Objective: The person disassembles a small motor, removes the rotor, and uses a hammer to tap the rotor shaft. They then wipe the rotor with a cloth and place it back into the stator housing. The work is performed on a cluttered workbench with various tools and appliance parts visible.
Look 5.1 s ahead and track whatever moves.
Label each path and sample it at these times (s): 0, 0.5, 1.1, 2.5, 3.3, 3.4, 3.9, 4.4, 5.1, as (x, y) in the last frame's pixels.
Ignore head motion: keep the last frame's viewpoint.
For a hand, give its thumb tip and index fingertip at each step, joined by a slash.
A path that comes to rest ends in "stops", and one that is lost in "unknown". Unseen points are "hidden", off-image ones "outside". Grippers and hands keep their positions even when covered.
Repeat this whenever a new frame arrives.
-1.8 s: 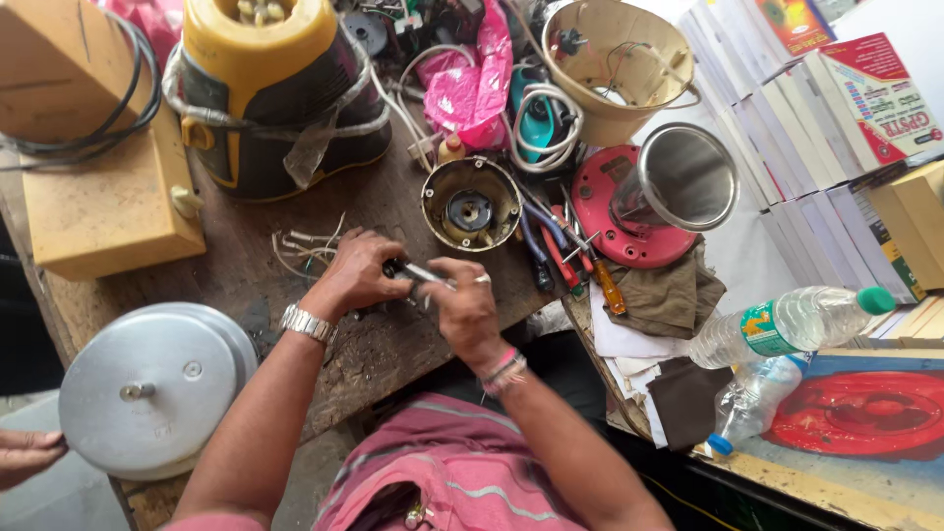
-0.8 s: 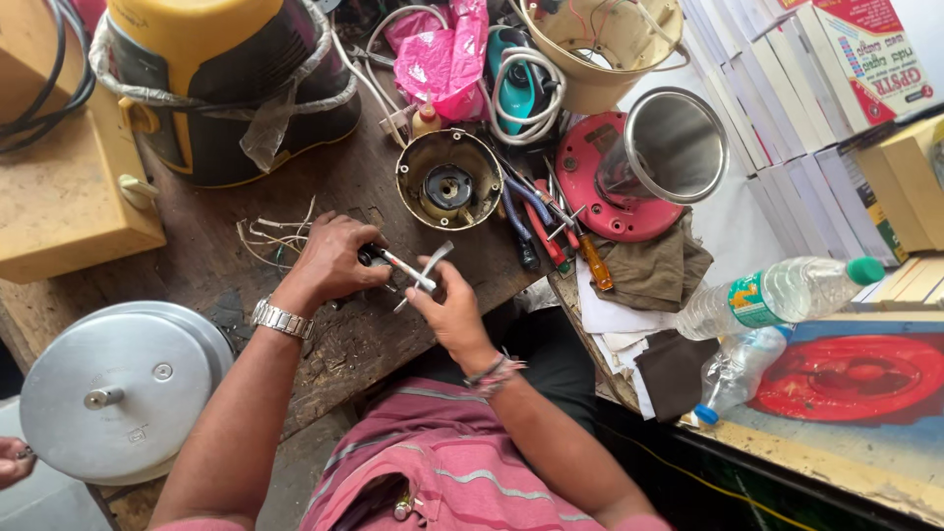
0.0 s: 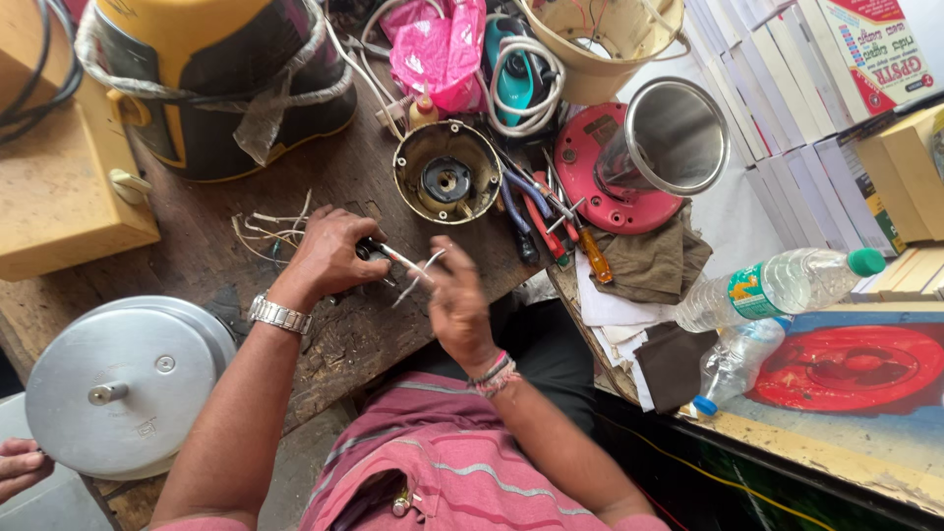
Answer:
right hand: (437, 292)/(420, 270) (442, 291)/(423, 264) (446, 278)/(463, 248) (440, 288)/(413, 272) (415, 278)/(417, 244) (413, 287)/(397, 287) (420, 282)/(401, 272) (422, 276)/(408, 271) (422, 308)/(403, 289)

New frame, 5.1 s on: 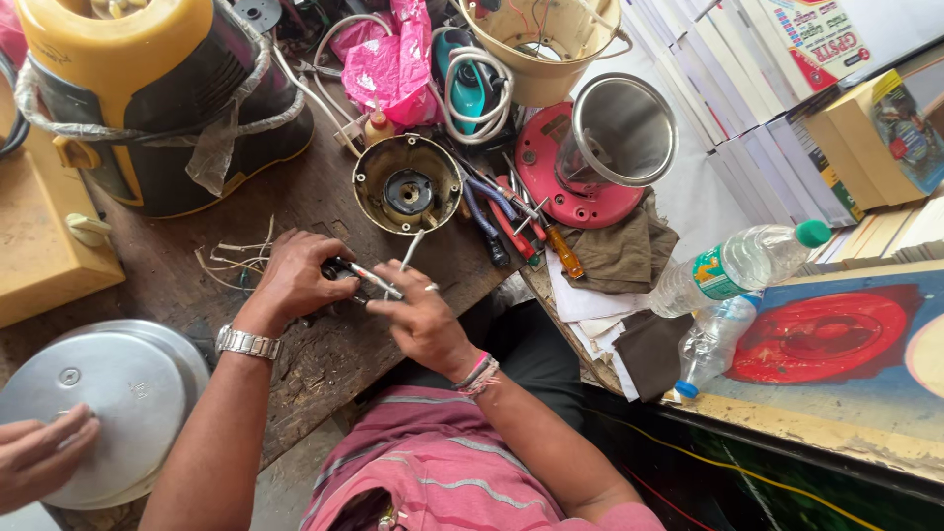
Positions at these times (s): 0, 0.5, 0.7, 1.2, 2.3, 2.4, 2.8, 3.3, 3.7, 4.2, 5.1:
metal T-handle socket wrench: (376, 280) (375, 278) (381, 279) (378, 281) (375, 280) (386, 278) (420, 280) stops
left hand: (353, 285)/(346, 263) (354, 285)/(346, 259) (354, 285)/(346, 260) (356, 284)/(348, 262) (356, 283)/(348, 249) (356, 283)/(351, 248) (361, 283)/(349, 252) (359, 284)/(338, 255) (362, 280)/(345, 238) (362, 289)/(349, 256) (365, 290)/(339, 248)
right hand: (397, 321)/(374, 304) (396, 295)/(377, 291) (429, 283)/(431, 255) (413, 302)/(401, 271) (391, 302)/(369, 287) (410, 304)/(388, 289) (441, 305)/(422, 286) (434, 298)/(417, 280) stops

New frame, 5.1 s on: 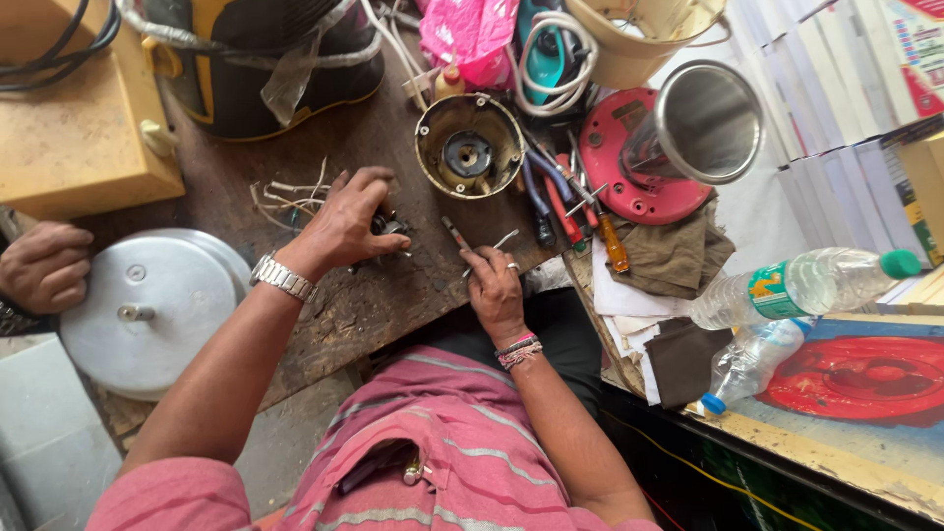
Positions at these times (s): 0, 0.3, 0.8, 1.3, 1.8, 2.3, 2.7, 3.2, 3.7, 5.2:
small electric motor with loose wires: (382, 226) (379, 226) (376, 232) (424, 214) (415, 214) (415, 215) (416, 218) (415, 216) (416, 215) (403, 209)
metal T-handle socket wrench: (462, 243) (461, 242) (460, 239) (512, 235) stops
left hand: (407, 248)/(389, 202) (393, 264)/(373, 175) (392, 271)/(359, 167) (433, 247)/(408, 158) (432, 251)/(404, 175) (431, 257)/(406, 179) (430, 256)/(407, 179) (432, 258)/(408, 180) (430, 255)/(406, 180) (422, 242)/(398, 177)
right hand: (474, 267)/(462, 245) (475, 267)/(462, 247) (467, 271)/(458, 244) (463, 239)/(463, 231) (436, 223)/(440, 220) (434, 229)/(442, 220) (434, 230)/(443, 221) (435, 228)/(447, 222) (433, 226)/(441, 220) (495, 245)/(501, 243)

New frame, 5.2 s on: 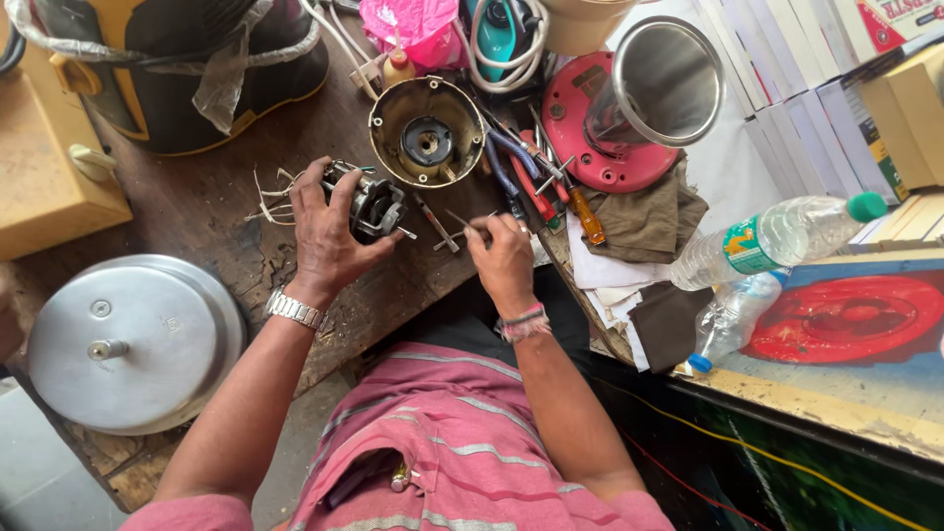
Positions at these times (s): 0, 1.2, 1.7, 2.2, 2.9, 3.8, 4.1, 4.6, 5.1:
small electric motor with loose wires: (367, 205) (358, 195) (356, 189) stops
metal T-handle socket wrench: (438, 226) (438, 226) (438, 226) (449, 239) (464, 260) (475, 289) (404, 265) (387, 225) (410, 221)
long thin dark motor bolt: (460, 220) hidden (451, 203) (451, 203) (451, 203) hidden hidden hidden hidden
left hand: (392, 237)/(357, 173) (379, 196)/(341, 153) stops
right hand: (467, 230)/(473, 227) (373, 224)/(387, 224) (365, 221)/(377, 220) (461, 293)/(452, 257) (473, 266)/(482, 233) (441, 298)/(436, 273) (430, 257)/(425, 251) (431, 224)/(420, 223) (394, 262)/(392, 232)

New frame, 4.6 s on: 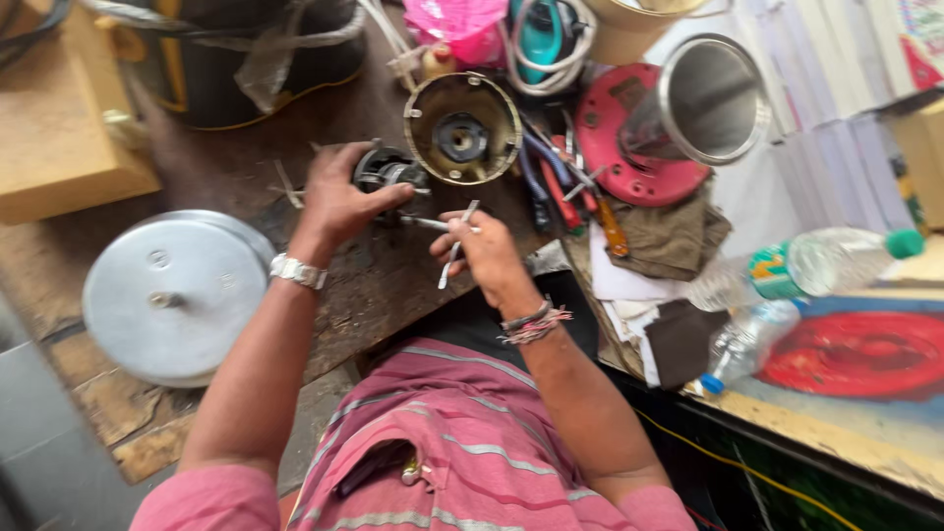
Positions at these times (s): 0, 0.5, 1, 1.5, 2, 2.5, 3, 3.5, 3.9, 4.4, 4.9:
right hand: (454, 222)/(443, 220) (418, 259)/(419, 228) (446, 240)/(457, 198) (474, 226)/(475, 189) (455, 252)/(453, 212) (461, 236)/(436, 237) (451, 254)/(435, 250) (442, 252)/(450, 239) (454, 250)/(451, 229) (453, 249)/(458, 239) (458, 247)/(456, 236)

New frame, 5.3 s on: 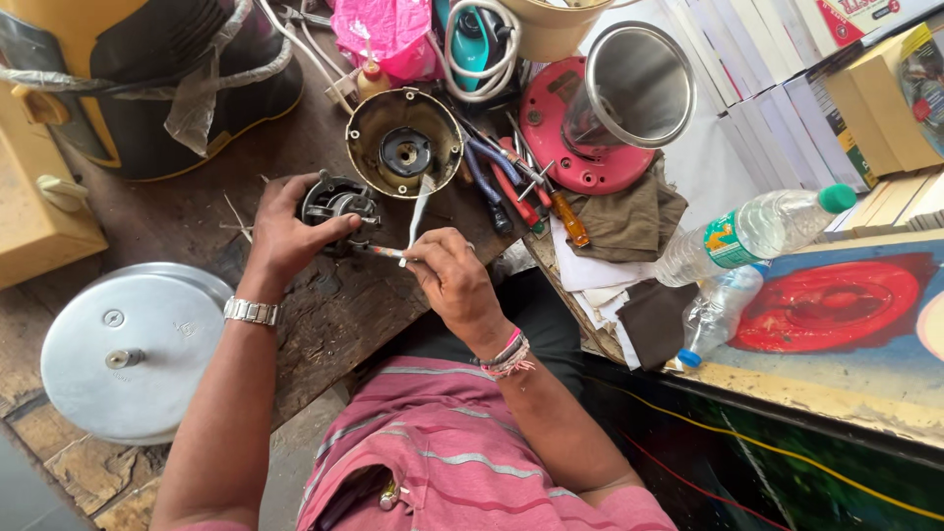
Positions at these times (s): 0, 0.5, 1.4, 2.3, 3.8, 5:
metal T-handle socket wrench: (388, 252) (391, 255) (505, 181) (509, 192) stops
right hand: (409, 264)/(413, 252) (409, 273)/(411, 244) (508, 191)/(514, 177) (358, 250)/(372, 253) (357, 249)/(367, 252) (361, 256)/(370, 248)

